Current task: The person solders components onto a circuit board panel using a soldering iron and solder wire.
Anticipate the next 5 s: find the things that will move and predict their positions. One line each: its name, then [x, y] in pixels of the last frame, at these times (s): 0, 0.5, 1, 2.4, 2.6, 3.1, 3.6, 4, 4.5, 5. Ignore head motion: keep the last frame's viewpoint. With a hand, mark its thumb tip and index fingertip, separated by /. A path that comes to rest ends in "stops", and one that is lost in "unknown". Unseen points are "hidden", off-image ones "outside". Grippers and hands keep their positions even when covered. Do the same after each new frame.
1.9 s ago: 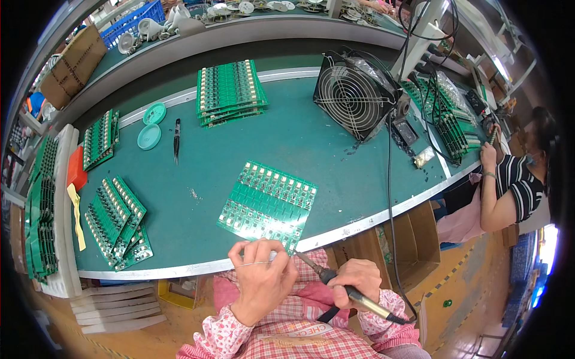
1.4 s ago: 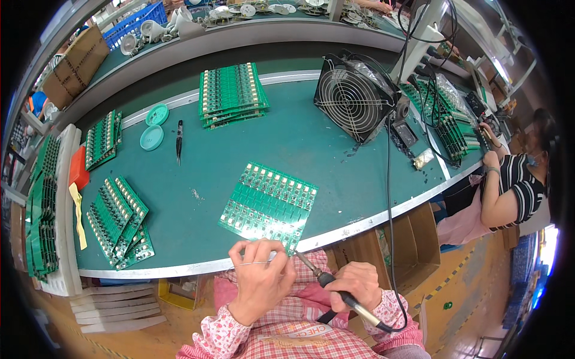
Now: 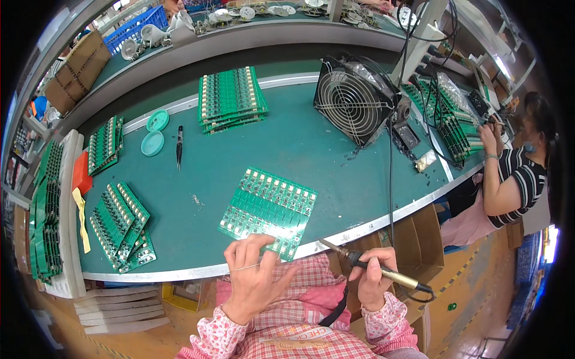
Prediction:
soldering iron: [373, 266] [334, 213] [336, 177] [314, 241] [325, 267] [297, 285] [293, 283] [287, 295] [308, 288] [304, 288]
solder wire: [251, 266] [235, 262] [209, 223] [217, 275] [218, 274] [222, 271] [224, 268] [224, 267] [220, 270] [224, 266]
green circuit board panel: [269, 213] [266, 215] [264, 228] [283, 226] [276, 228] [272, 226] [272, 225] [273, 225] [275, 226] [279, 225]
left hand: [289, 266]/[274, 267] [283, 270]/[262, 263] [219, 225]/[229, 227] [244, 268]/[240, 273] [243, 267]/[241, 273] [247, 264]/[242, 267] [248, 261]/[244, 264] [249, 261]/[243, 262] [247, 265]/[243, 267] [252, 264]/[246, 263]
right hand: [369, 259]/[364, 257] [308, 225]/[328, 184] [307, 185]/[310, 151] [300, 267]/[295, 243] [307, 269]/[306, 258] [283, 279]/[285, 275] [279, 277]/[283, 273] [279, 289]/[273, 285] [292, 283]/[294, 280] [289, 283]/[292, 279]

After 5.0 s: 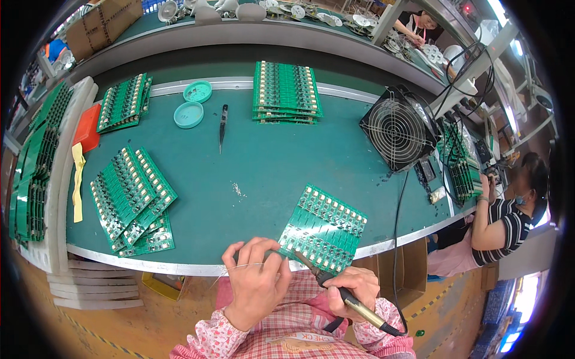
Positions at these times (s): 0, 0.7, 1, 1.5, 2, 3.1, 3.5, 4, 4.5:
soldering iron: [341, 292] [325, 299] [350, 296] [411, 266] [446, 200] [354, 235] [361, 233] [361, 247] [347, 291]
solder wire: [252, 264] [252, 263] [250, 263] [263, 285] [234, 272] [246, 271] [247, 270] [241, 273] [237, 272]
green circuit board panel: [323, 230] [323, 230] [323, 231] [323, 231] [323, 231] [319, 231] [319, 232] [306, 234] [305, 232]
left hand: [281, 264]/[278, 263] [280, 263]/[277, 264] [279, 265]/[276, 266] [300, 286]/[298, 286] [253, 264]/[254, 268] [282, 268]/[277, 275] [281, 267]/[276, 273] [275, 272]/[271, 278] [270, 271]/[265, 276]
right hand: [326, 286]/[331, 282] [318, 293]/[315, 293] [332, 293]/[333, 290] [398, 253]/[395, 254] [439, 189]/[440, 182] [346, 227]/[343, 233] [353, 228]/[349, 234] [351, 248]/[353, 239] [330, 283]/[333, 279]

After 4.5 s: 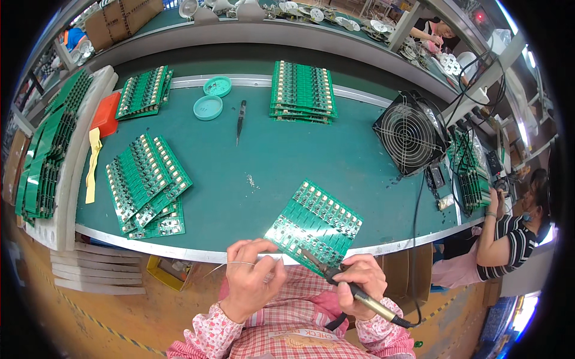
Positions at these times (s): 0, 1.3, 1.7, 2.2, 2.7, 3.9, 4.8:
soldering iron: [351, 287] [318, 300] [357, 274] [356, 240] [354, 243] [348, 291] [330, 303]
right hand: [335, 279]/[338, 274] [312, 290]/[308, 289] [345, 265]/[347, 265] [350, 228]/[348, 234] [346, 232]/[344, 238] [333, 281]/[340, 280] [320, 295]/[318, 293]

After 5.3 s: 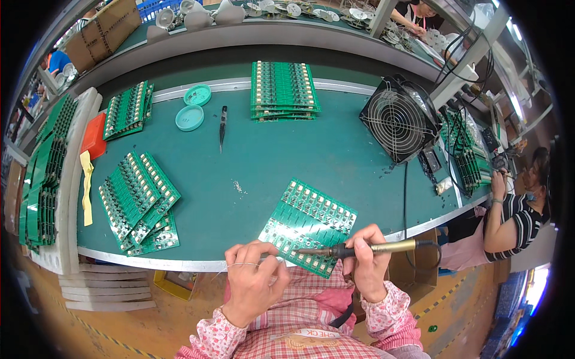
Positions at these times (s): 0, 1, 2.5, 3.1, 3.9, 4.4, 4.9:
soldering iron: [361, 249] [352, 293] [421, 250] [447, 201] [376, 284] [359, 292] [343, 301]
solder wire: [247, 264] [255, 266] [253, 271] [263, 275] [261, 282] [263, 279] [264, 278]
left hand: [280, 267]/[276, 267] [287, 269]/[282, 271] [296, 274]/[281, 273] [297, 278]/[289, 274] [295, 280]/[288, 287] stops
right hand: [358, 239]/[353, 246] [336, 287]/[342, 283] [417, 240]/[416, 238] [439, 186]/[439, 181] [353, 281]/[361, 276] [341, 288]/[345, 285] [333, 294]/[334, 292]

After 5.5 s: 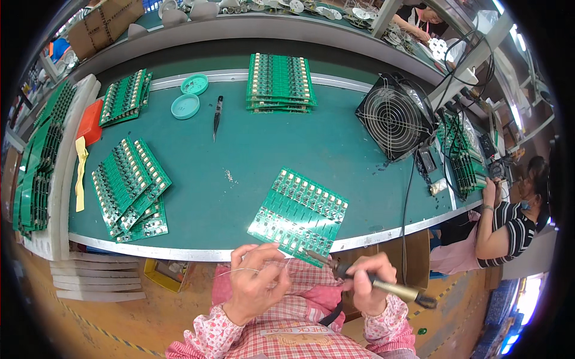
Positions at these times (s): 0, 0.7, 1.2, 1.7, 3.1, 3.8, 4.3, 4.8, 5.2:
soldering iron: [364, 278] [362, 237] [367, 248] [385, 248] [366, 288] [339, 305] [358, 299] [353, 293] [362, 293]
solder wire: [250, 269] [252, 265] [252, 265] [254, 267] [259, 268] stops
left hand: [283, 270]/[277, 277] [284, 268]/[278, 273] [284, 269]/[279, 275] [287, 271]/[282, 277] [293, 272]/[286, 280] [294, 269]/[288, 275] [292, 270]/[287, 275] [293, 268]/[290, 272] [294, 268]/[289, 271]
right hand: [349, 271]/[352, 271] [352, 226]/[350, 236] [360, 235]/[357, 243] [378, 237]/[374, 246] [356, 281]/[359, 280] [325, 297]/[329, 293] [340, 293]/[344, 290] [338, 287]/[342, 284] [349, 287]/[352, 284]

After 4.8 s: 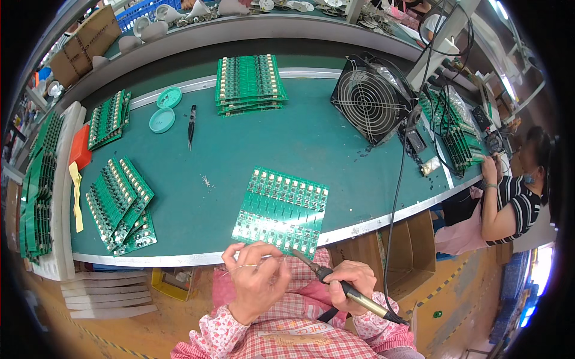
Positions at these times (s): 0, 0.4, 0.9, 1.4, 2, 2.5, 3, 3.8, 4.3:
soldering iron: [343, 287] [352, 286] [446, 157] [422, 214] [359, 270] [340, 288] [325, 300] [359, 274] [356, 238]
solder wire: [250, 266] [248, 266] [274, 270] [262, 272] [244, 282] [249, 280] [251, 277] [247, 274] [246, 268]
left hand: [281, 265]/[277, 269] [282, 266]/[276, 269] [308, 263]/[296, 267] [300, 269]/[293, 266] [273, 274]/[270, 278] [277, 272]/[274, 279] [279, 270]/[276, 274] stops
right hand: [326, 282]/[330, 278] [338, 281]/[341, 278] [439, 148]/[438, 143] [410, 201]/[408, 198] [334, 269]/[339, 263] [322, 287]/[326, 281] [314, 293]/[316, 290] [344, 269]/[345, 267] [342, 228]/[340, 236]

